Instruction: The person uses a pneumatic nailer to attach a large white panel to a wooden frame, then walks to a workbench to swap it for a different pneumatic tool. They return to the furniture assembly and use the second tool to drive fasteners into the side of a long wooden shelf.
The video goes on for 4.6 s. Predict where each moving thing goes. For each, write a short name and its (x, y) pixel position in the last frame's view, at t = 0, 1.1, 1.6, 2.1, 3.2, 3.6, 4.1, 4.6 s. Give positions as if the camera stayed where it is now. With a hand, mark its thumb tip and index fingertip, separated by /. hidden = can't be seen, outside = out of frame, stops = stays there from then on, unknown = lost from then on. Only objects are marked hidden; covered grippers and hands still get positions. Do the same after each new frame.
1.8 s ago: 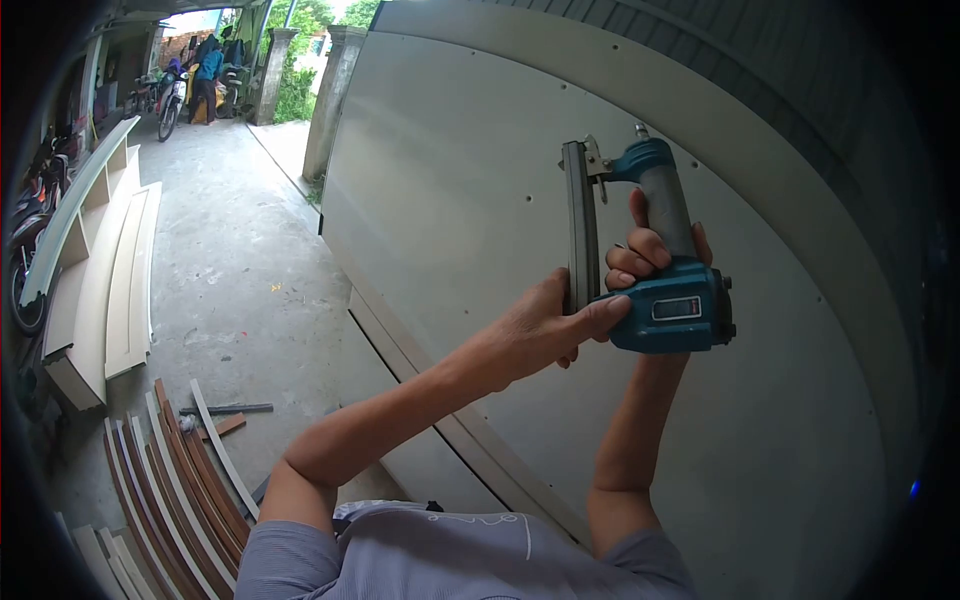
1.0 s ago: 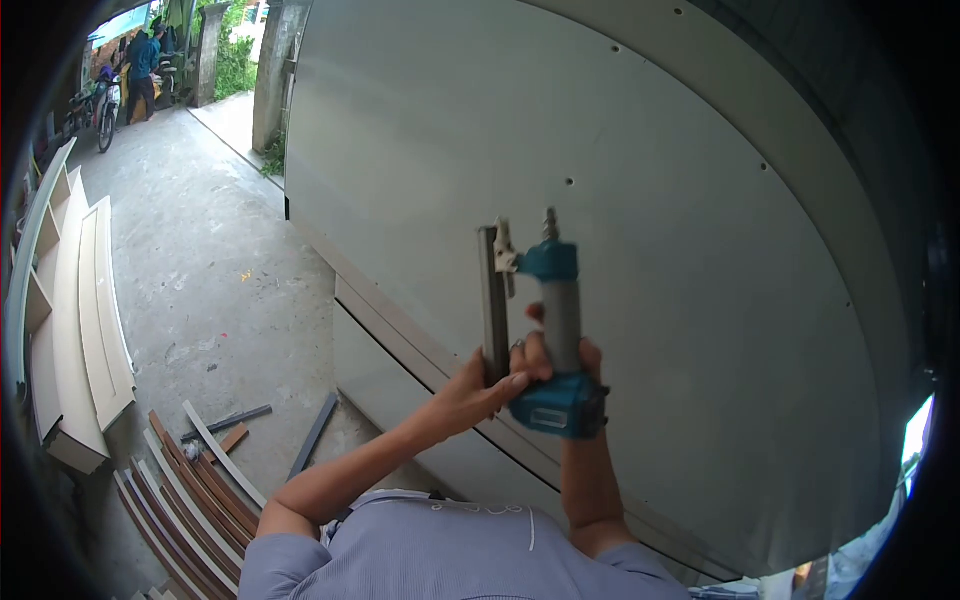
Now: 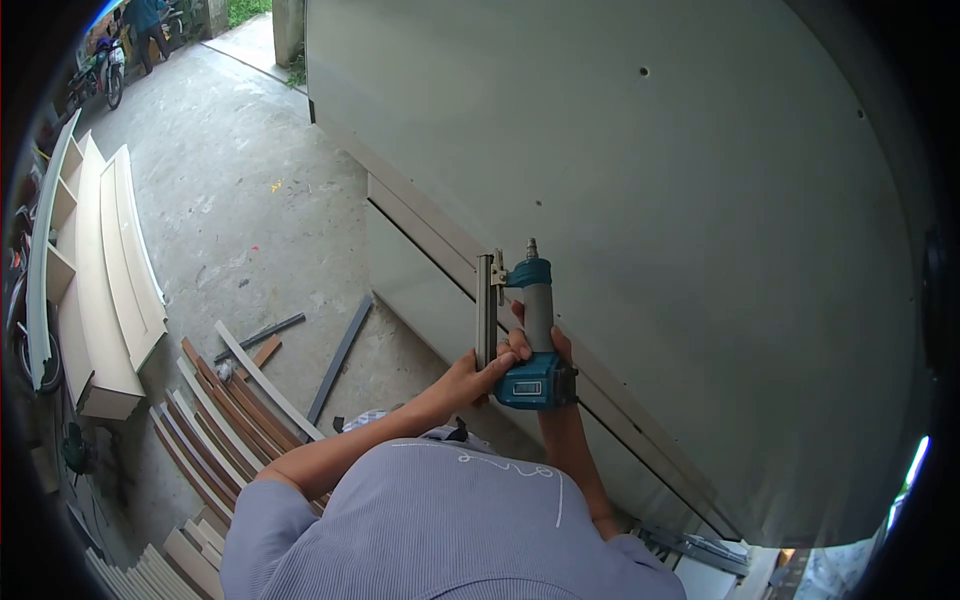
teal pneumatic nailer: (531, 339) (523, 369) (538, 383) (595, 422) (624, 469) (551, 415) (403, 372) (351, 293)
left hand: (510, 357)/(496, 374) (494, 364)/(489, 402) (514, 373)/(512, 407) (570, 408)/(562, 441) (612, 458)/(601, 488) (527, 418)/(535, 445) (393, 345)/(410, 362) (350, 258)/(371, 283)
right hand: (558, 326)/(512, 307) (551, 358)/(521, 346) (564, 375)/(539, 362) (622, 415)/(601, 403) (645, 459)/(624, 450) (570, 400)/(543, 395) (408, 350)/(399, 353) (350, 270)/(354, 274)

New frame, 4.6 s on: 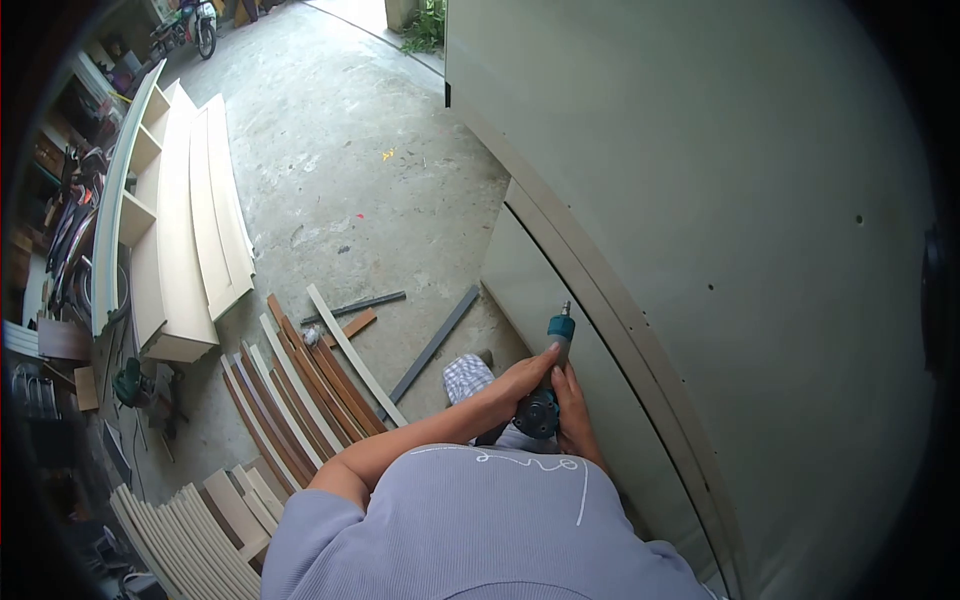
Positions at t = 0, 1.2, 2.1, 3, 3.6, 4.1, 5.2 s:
teal pneumatic nailer: (547, 382) (478, 193) (435, 109) outside outside outside outside
left hand: (556, 345)/(564, 365) (475, 157)/(494, 185) (439, 85)/(448, 109) outside outside outside outside
right hand: (560, 367)/(549, 353) (498, 169)/(498, 184) (413, 126)/(444, 115) (409, 2)/outside outside outside outside

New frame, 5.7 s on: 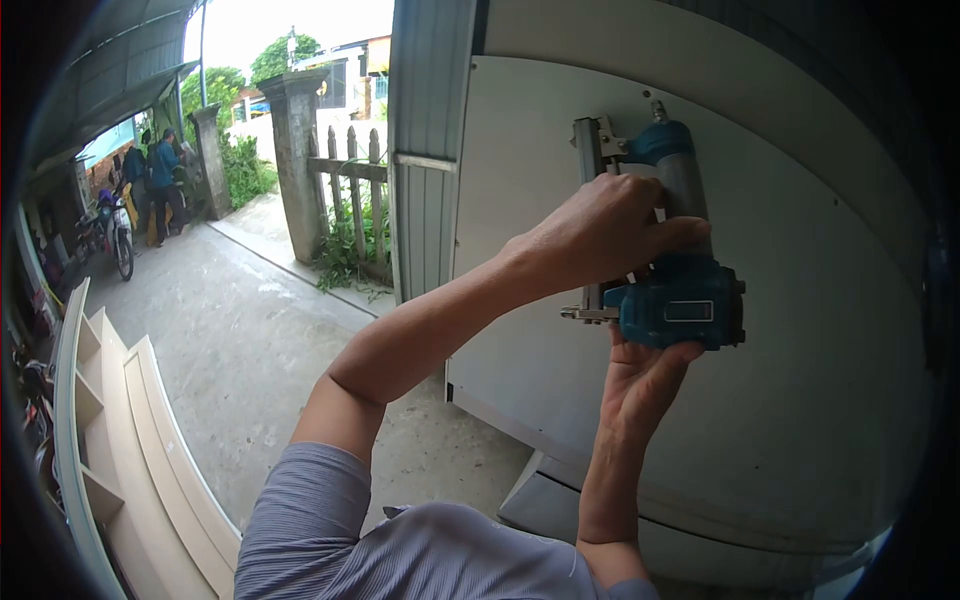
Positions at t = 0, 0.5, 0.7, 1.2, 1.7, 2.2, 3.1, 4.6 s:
teal pneumatic nailer: (672, 247) (582, 365) (527, 412) (574, 550) (673, 589) (723, 572) (817, 569) hidden
left hand: (706, 232)/(657, 226) (536, 382)/(568, 332) (501, 409)/(523, 406) (578, 538)/(576, 559) (679, 577)/(671, 588) (731, 559)/(717, 567) (827, 558)/(810, 569) unknown
right hand: (695, 358)/(691, 280) (628, 475)/(670, 390) (552, 454)/(556, 413) (567, 569)/(584, 553) outside/(677, 597) (713, 598)/(732, 581) (810, 590)/(819, 577) unknown

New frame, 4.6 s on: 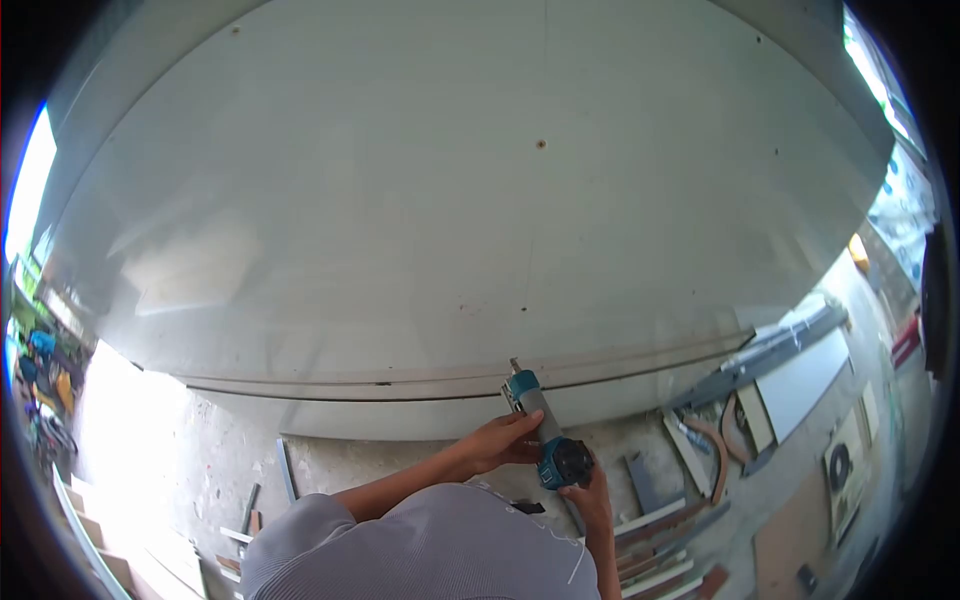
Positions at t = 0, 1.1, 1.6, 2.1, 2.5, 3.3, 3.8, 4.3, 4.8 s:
teal pneumatic nailer: (549, 435) (648, 442) (659, 481) (715, 409) (738, 399) (784, 381) (806, 361) (831, 339) (874, 301)
left hand: (536, 409)/(548, 427) (645, 409)/(639, 434) (659, 454)/(658, 474) (716, 375)/(716, 396) (734, 374)/(732, 392) (783, 363)/(780, 379) (801, 346)/(797, 358) (824, 326)/(823, 336) (873, 287)/(868, 296)
right hand: (552, 494)/(571, 446) (646, 505)/(659, 445) (645, 527)/(671, 489) (701, 454)/(726, 415) (741, 428)/(749, 402) (785, 405)/(789, 387) (815, 381)/(811, 364) (839, 356)/(838, 338) (882, 329)/(873, 306)

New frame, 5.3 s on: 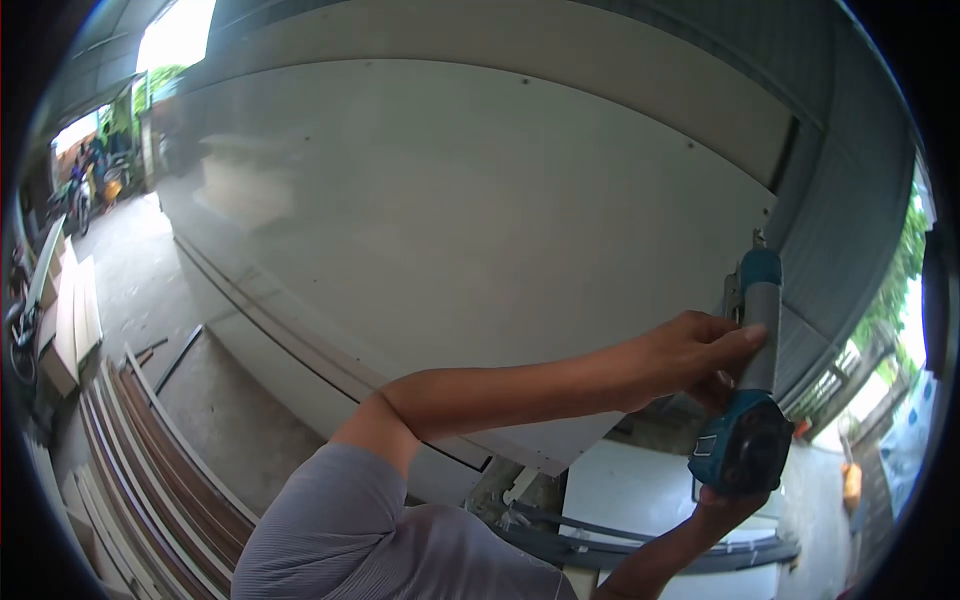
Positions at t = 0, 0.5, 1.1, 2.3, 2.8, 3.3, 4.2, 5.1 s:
teal pneumatic nailer: (746, 390) (570, 220) (349, 119) (266, 178) (298, 385) (377, 482) (447, 517) (405, 485)
left hand: (761, 323)/(751, 369) (527, 126)/(570, 197) (294, 76)/(348, 110) (232, 171)/(250, 176) (288, 366)/(304, 388) (367, 459)/(380, 478) (403, 503)/(406, 511) (321, 541)/(322, 549)
right hand: (698, 498)/(765, 428) (558, 357)/(632, 268) (336, 182)/(447, 144) (298, 192)/(332, 178) (304, 410)/(327, 399) (384, 468)/(386, 480) (445, 508)/(442, 513) (400, 475)/(402, 483)

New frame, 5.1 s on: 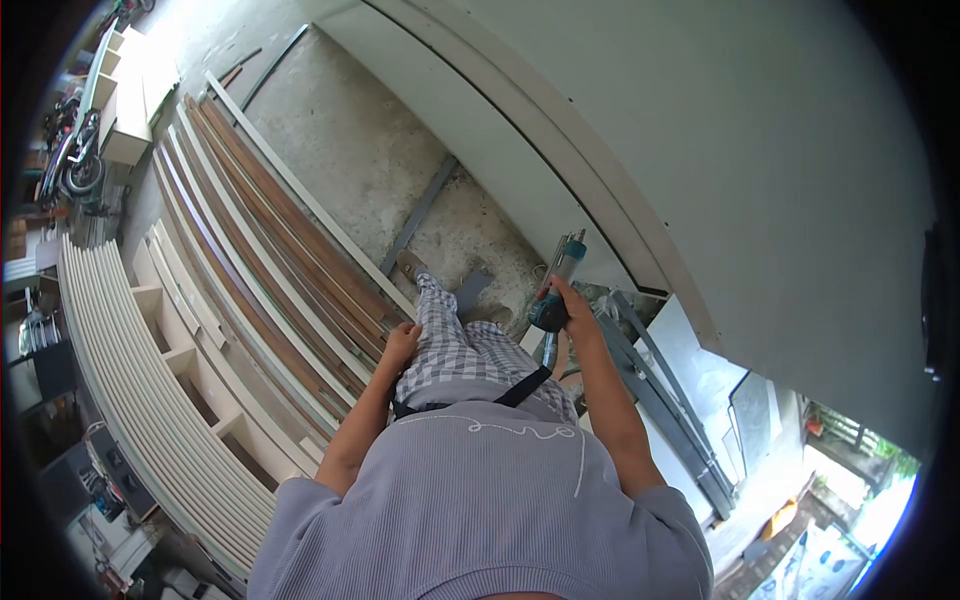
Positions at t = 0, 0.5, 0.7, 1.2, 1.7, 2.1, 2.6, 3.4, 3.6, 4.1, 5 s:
teal pneumatic nailer: (555, 291) (516, 250) (472, 212) (371, 131) (379, 90) (341, 49) (324, 25) (295, 4) (290, 3) outside outside
left hand: (418, 324)/(415, 329) (437, 244)/(446, 252) (429, 216)/(443, 228) (334, 146)/(347, 150) (352, 95)/(359, 101) (312, 49)/(319, 54) (293, 20)/(301, 35) (273, 4)/(279, 16) (273, 6)/(278, 17) outside/(261, 4) outside
right hand: (556, 277)/(551, 283) (519, 229)/(519, 238) (477, 193)/(479, 203) (382, 113)/(387, 122) (391, 76)/(393, 86) (358, 43)/(358, 52) (338, 22)/(342, 30) (305, 2)/(307, 8) outside/(300, 6) outside outside

